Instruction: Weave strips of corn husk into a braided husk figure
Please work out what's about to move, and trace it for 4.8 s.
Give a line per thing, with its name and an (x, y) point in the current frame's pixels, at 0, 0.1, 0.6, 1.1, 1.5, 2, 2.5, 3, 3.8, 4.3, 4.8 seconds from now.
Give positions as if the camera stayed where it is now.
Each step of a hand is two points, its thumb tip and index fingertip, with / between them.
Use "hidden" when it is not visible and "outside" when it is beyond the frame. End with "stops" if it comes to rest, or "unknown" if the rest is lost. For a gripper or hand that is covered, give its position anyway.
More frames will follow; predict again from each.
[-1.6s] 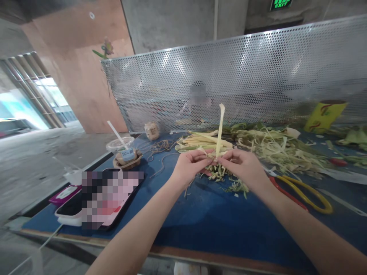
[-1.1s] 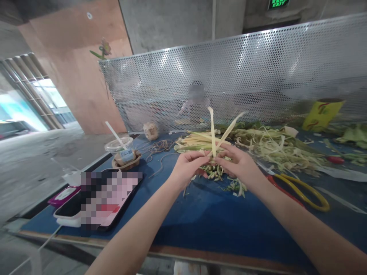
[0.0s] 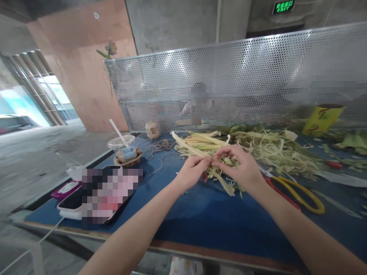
pale corn husk braid with loose strip ends: (211, 160) (214, 160) (219, 169) (220, 170) (219, 166) (214, 164) (213, 161) (214, 160) (215, 164) (215, 163) (218, 155)
left hand: (214, 158)/(215, 170) (215, 161)/(216, 174) (221, 173)/(223, 178) (220, 169)/(215, 184) (220, 166)/(224, 172) (220, 162)/(220, 171) (214, 158)/(219, 167) (212, 158)/(219, 163) (218, 173)/(225, 164) (219, 169)/(224, 165) (213, 159)/(217, 149)
right hand: (214, 161)/(217, 157) (217, 157)/(217, 160) (216, 161)/(218, 163) (244, 137)/(241, 133) (235, 151)/(220, 149) (219, 162)/(216, 160) (221, 161)/(218, 159) (223, 160)/(219, 161) (221, 163)/(220, 164) (220, 164)/(220, 165) (227, 158)/(221, 157)

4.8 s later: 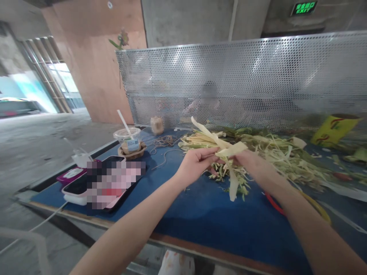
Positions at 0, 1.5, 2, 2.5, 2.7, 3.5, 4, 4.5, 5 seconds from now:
pale corn husk braid with loose strip ends: (225, 155) (226, 159) (242, 149) (240, 147) (226, 157) (221, 160) (217, 159) (213, 159) (218, 159)
left hand: (219, 158)/(224, 149) (219, 168)/(218, 158) (224, 185)/(223, 165) (212, 202)/(215, 169) (224, 167)/(216, 151) (227, 168)/(224, 160) (223, 160)/(222, 164) (211, 148)/(215, 157) (214, 150)/(212, 143)
right hand: (234, 159)/(227, 157) (221, 159)/(223, 163) (240, 144)/(240, 147) (239, 146)/(234, 146) (231, 151)/(220, 150) (227, 155)/(229, 157) (223, 159)/(223, 155) (224, 170)/(218, 164) (215, 166)/(207, 157)

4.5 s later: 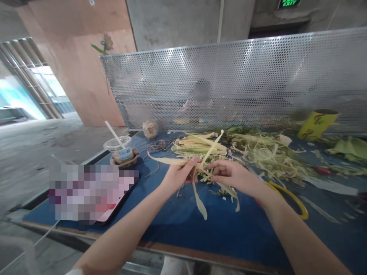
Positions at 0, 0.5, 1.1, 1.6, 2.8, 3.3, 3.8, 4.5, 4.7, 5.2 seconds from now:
pale corn husk braid with loose strip ends: (201, 167) (205, 167) (209, 166) (210, 165) (208, 168) (207, 167) (210, 166) stops
left hand: (198, 157)/(204, 164) (200, 160)/(201, 150) (199, 159)/(198, 147) (209, 167)/(213, 167) (206, 166)/(204, 156) (207, 168)/(199, 152) (211, 172)/(205, 156) (201, 163)/(207, 165) (200, 162)/(207, 166) (210, 177)/(207, 160)
right hand: (211, 177)/(207, 171) (201, 175)/(196, 165) (207, 165)/(212, 173) (210, 164)/(208, 161) (203, 174)/(204, 170) (205, 168)/(206, 175) (207, 168)/(209, 168) (208, 166)/(206, 169) (210, 165)/(211, 172) (213, 163)/(211, 165)

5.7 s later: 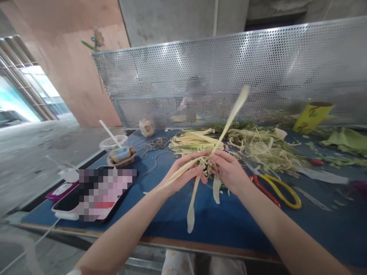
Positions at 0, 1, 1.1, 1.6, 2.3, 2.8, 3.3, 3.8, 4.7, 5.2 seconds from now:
pale corn husk braid with loose strip ends: (206, 160) (200, 163) (198, 163) (199, 165) (201, 165) (201, 168) (205, 161) (205, 166) (197, 160) (198, 159)
left hand: (205, 168)/(209, 154) (206, 165)/(202, 165) (203, 163)/(200, 166) (198, 159)/(197, 165) (201, 160)/(207, 163) (195, 157)/(206, 159) (205, 163)/(206, 167) (209, 171)/(207, 174) (197, 159)/(202, 159) (197, 162)/(198, 159)
right hand: (212, 156)/(210, 155) (204, 164)/(198, 157) (200, 174)/(198, 161) (206, 175)/(210, 176) (204, 165)/(196, 162) (200, 170)/(202, 178) (205, 161)/(201, 161) (205, 161)/(201, 159) (208, 167)/(199, 162) (206, 163)/(203, 163)

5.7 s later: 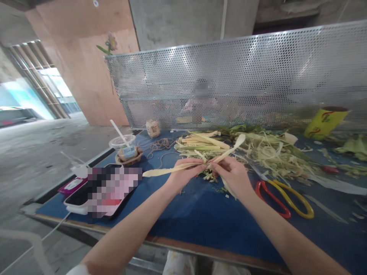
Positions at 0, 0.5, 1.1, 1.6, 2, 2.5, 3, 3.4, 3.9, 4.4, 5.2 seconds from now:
pale corn husk braid with loose strip ends: (209, 164) (206, 164) (211, 168) (212, 168) (209, 171) (211, 178) (205, 179) (213, 176) (218, 169) (216, 166) (214, 171)
left hand: (208, 167)/(206, 164) (206, 167)/(204, 165) (213, 176)/(214, 175) (213, 172)/(213, 176) (210, 169)/(211, 172) (217, 186)/(219, 187) unknown
right hand: (211, 163)/(212, 164) (211, 172)/(209, 165) (210, 168)/(218, 172) (213, 165)/(211, 160) (213, 173)/(203, 169) (212, 172)/(209, 171) (184, 166)/(168, 161) (217, 174)/(202, 171) (223, 167)/(217, 169) (224, 168)/(215, 173) (225, 181)/(217, 182)

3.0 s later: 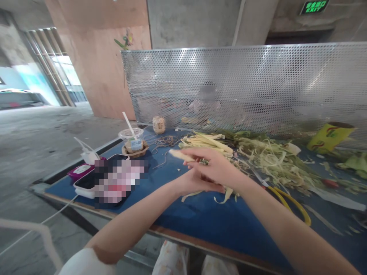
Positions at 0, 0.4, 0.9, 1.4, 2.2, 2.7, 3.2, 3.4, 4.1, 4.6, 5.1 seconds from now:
pale corn husk braid with loose strip ends: (211, 176) (218, 174) (224, 168) (222, 165) (219, 170) (219, 170) (219, 170) (219, 171) (220, 170) (223, 172) (224, 174)
right hand: (192, 162)/(178, 156) (222, 172)/(209, 168) (228, 167)/(223, 167) (230, 168)/(220, 172) (229, 180)/(222, 180) (229, 178)/(223, 177) (226, 174)/(223, 179) (224, 175)/(222, 180) (225, 174)/(229, 153) (218, 185)/(212, 164) (220, 183)/(217, 177)

